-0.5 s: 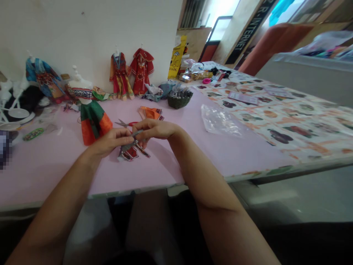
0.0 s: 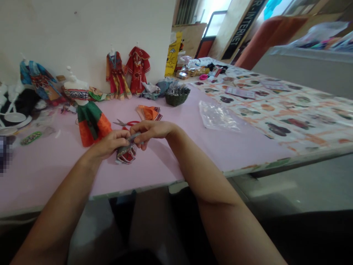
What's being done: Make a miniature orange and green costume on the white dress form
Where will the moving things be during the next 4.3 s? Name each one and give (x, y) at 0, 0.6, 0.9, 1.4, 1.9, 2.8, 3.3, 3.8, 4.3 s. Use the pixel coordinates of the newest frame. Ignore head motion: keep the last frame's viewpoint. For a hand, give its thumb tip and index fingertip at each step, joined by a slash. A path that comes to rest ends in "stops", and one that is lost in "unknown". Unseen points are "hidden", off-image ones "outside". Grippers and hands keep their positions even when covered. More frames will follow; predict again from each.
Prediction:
grey fabric belt with red patterned tabs: (126, 149) (126, 151) (124, 140) (124, 140) (124, 139) (125, 140) (126, 143) (127, 143) (126, 140)
left hand: (132, 145)/(131, 144) (132, 145)/(130, 140) (128, 131)/(125, 129) (127, 127)/(123, 126) (128, 126)/(123, 125) (127, 127)/(125, 126) (129, 132)/(128, 130) stops
right hand: (133, 146)/(132, 142) (140, 128)/(134, 126) (134, 114)/(139, 116) (130, 126)/(130, 127) (130, 126)/(129, 126) (127, 121)/(131, 124) (129, 111)/(124, 119) (128, 122)/(124, 118) (132, 128)/(123, 116)

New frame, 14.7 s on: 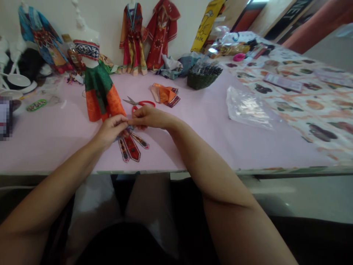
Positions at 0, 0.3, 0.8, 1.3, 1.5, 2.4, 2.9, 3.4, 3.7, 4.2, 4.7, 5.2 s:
grey fabric belt with red patterned tabs: (130, 141) (129, 141) (128, 139) (129, 138) (128, 137) (128, 137) (128, 137) (128, 135) (128, 135) stops
right hand: (124, 124)/(137, 126) (130, 123)/(138, 126) (135, 119)/(138, 122) (133, 123)/(135, 124) (133, 123)/(134, 122) (132, 121)/(136, 119) (133, 120)/(136, 119) (134, 114)/(140, 116) (127, 118)/(133, 118) (131, 119)/(133, 118) (134, 118)/(137, 117) (140, 115)/(144, 115)

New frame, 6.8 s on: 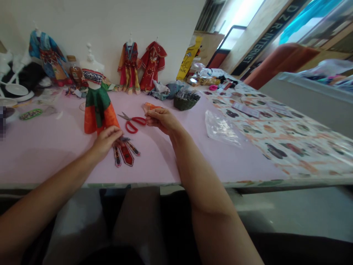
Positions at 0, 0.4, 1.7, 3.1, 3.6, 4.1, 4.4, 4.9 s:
left hand: (125, 132)/(121, 134) (126, 132)/(121, 134) (131, 134)/(127, 141) (129, 134)/(126, 141) (129, 132)/(125, 139) (123, 128)/(123, 134) (117, 124)/(118, 128) (115, 153)/(118, 146)

